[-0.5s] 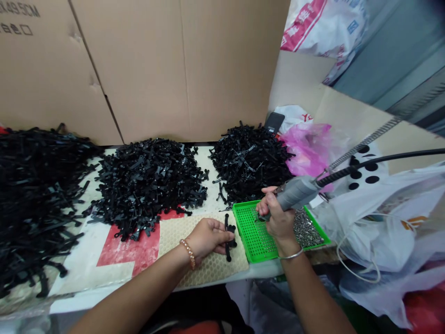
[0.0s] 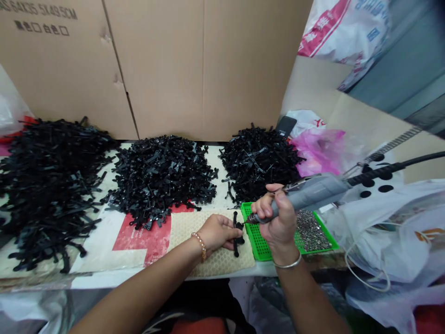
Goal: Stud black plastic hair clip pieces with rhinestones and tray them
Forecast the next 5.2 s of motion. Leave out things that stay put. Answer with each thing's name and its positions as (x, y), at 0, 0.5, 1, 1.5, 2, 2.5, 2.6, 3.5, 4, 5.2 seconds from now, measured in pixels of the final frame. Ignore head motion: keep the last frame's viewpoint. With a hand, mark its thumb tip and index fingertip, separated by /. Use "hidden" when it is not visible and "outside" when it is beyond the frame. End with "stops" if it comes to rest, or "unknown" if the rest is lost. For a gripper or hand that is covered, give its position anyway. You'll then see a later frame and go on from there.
grey corded electric tool: (303, 197) (302, 197) (300, 198) (303, 198) (297, 200) (281, 193) (320, 201) (305, 196) (302, 196) (301, 211)
right hand: (278, 191)/(270, 191) (276, 191)/(268, 191) (274, 194)/(267, 193) (274, 195)/(267, 194) (269, 196)/(263, 195) (260, 195)/(255, 194) (285, 192)/(279, 189) (280, 193)/(278, 192) (277, 194)/(277, 195) (272, 208)/(266, 205)

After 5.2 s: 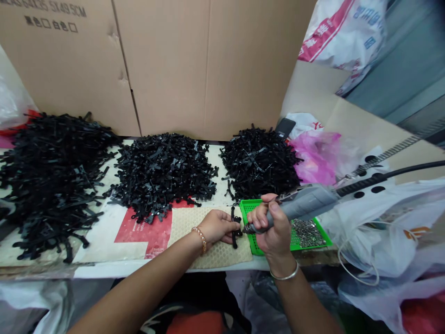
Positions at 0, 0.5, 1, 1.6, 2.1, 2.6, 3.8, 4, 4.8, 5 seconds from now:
grey corded electric tool: (298, 206) (295, 208) (282, 209) (307, 195) (304, 196) (322, 198) (292, 200) (291, 200) (291, 204) (293, 203)
left hand: (248, 225)/(233, 227) (247, 225)/(233, 228) (246, 225)/(232, 229) (243, 232)/(239, 227) stops
right hand: (271, 202)/(265, 200) (268, 206)/(262, 204) (256, 214)/(250, 210) (282, 192)/(280, 191) (280, 193)/(278, 192) (294, 191)/(290, 187) (267, 196)/(262, 195) (266, 197)/(261, 195) stops

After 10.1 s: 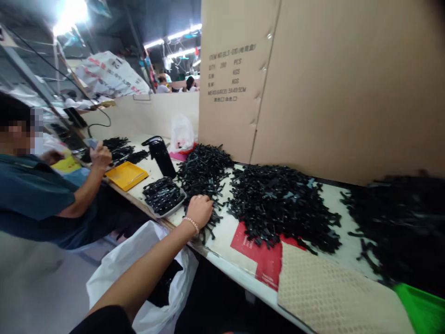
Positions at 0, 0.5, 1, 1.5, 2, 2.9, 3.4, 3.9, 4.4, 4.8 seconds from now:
short black plastic strip: hidden (195, 188) (200, 176) (277, 256) (290, 270) (294, 279) (304, 283) (305, 285) (302, 284) (287, 260)
long black plastic strip: hidden (373, 264) (369, 242) (358, 262) (323, 285) (307, 293) (317, 304) (308, 295) (305, 295) (294, 272)
left hand: (212, 207)/(214, 209) (197, 188)/(197, 189) (205, 181)/(208, 182) (284, 268)/(285, 263) (304, 282)/(298, 288) (296, 288)/(297, 291) (308, 293)/(308, 298) (311, 297)/(309, 308) (311, 295)/(310, 309) (295, 261)/(295, 272)

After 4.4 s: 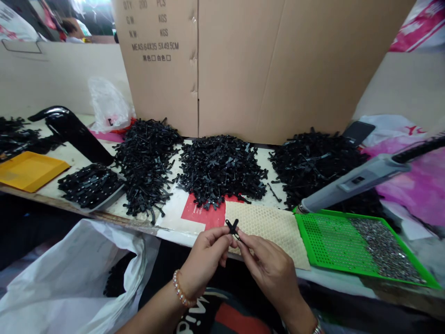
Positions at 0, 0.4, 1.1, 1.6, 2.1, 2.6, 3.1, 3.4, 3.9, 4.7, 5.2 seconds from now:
short black plastic strip: (233, 227) (224, 213) (230, 214) (237, 224) (234, 227) (241, 234) (247, 239) (248, 241) (246, 236) (241, 229) (222, 214)
long black plastic strip: (236, 235) (230, 220) (230, 224) (237, 237) (243, 241) (241, 246) (244, 254) (246, 257) (243, 253) (241, 246) (240, 234)
X-shaped black plastic piece: hidden hidden (244, 189) (244, 212) (236, 215) (244, 226) (249, 220) (247, 223) (245, 220) (245, 216) (234, 221)
left hand: (237, 233)/(238, 243) (228, 211)/(232, 220) (232, 212)/(235, 224) (241, 225)/(244, 237) (237, 223)/(242, 224) (247, 231)/(251, 242) (249, 236)/(250, 250) (254, 239)/(254, 255) (253, 234)/(252, 245) (251, 229)/(253, 238) (236, 220)/(228, 210)
right hand: (244, 247)/(235, 232) (248, 216)/(243, 214) (245, 197)/(241, 189) (242, 218)/(240, 204) (246, 218)/(248, 215) (252, 224)/(245, 216) (254, 219)/(252, 207) (251, 221)/(249, 209) (250, 220)/(249, 210) (247, 221)/(245, 208) (244, 226)/(244, 221)

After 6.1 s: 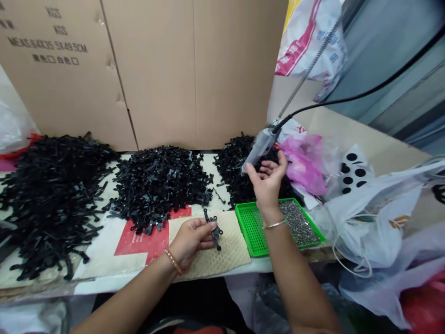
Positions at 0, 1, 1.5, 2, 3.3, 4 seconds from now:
grey corded electric tool: (259, 150) (280, 185) (293, 193) (290, 192) (255, 184) (253, 185)
short black plastic strip: (208, 219) (223, 214) stops
long black plastic strip: (216, 240) (226, 236) (227, 237) stops
X-shaped black plastic piece: (216, 229) (228, 224) stops
left hand: (219, 223)/(213, 228) (236, 222)/(225, 225) (235, 223)/(226, 226) (236, 223)/(226, 225) (236, 226)/(228, 228) (236, 226)/(228, 229)
right hand: (248, 167)/(279, 152) (262, 192)/(262, 181) (272, 199)/(274, 198) (269, 199)/(271, 198) (248, 187)/(248, 184) (243, 190)/(245, 187)

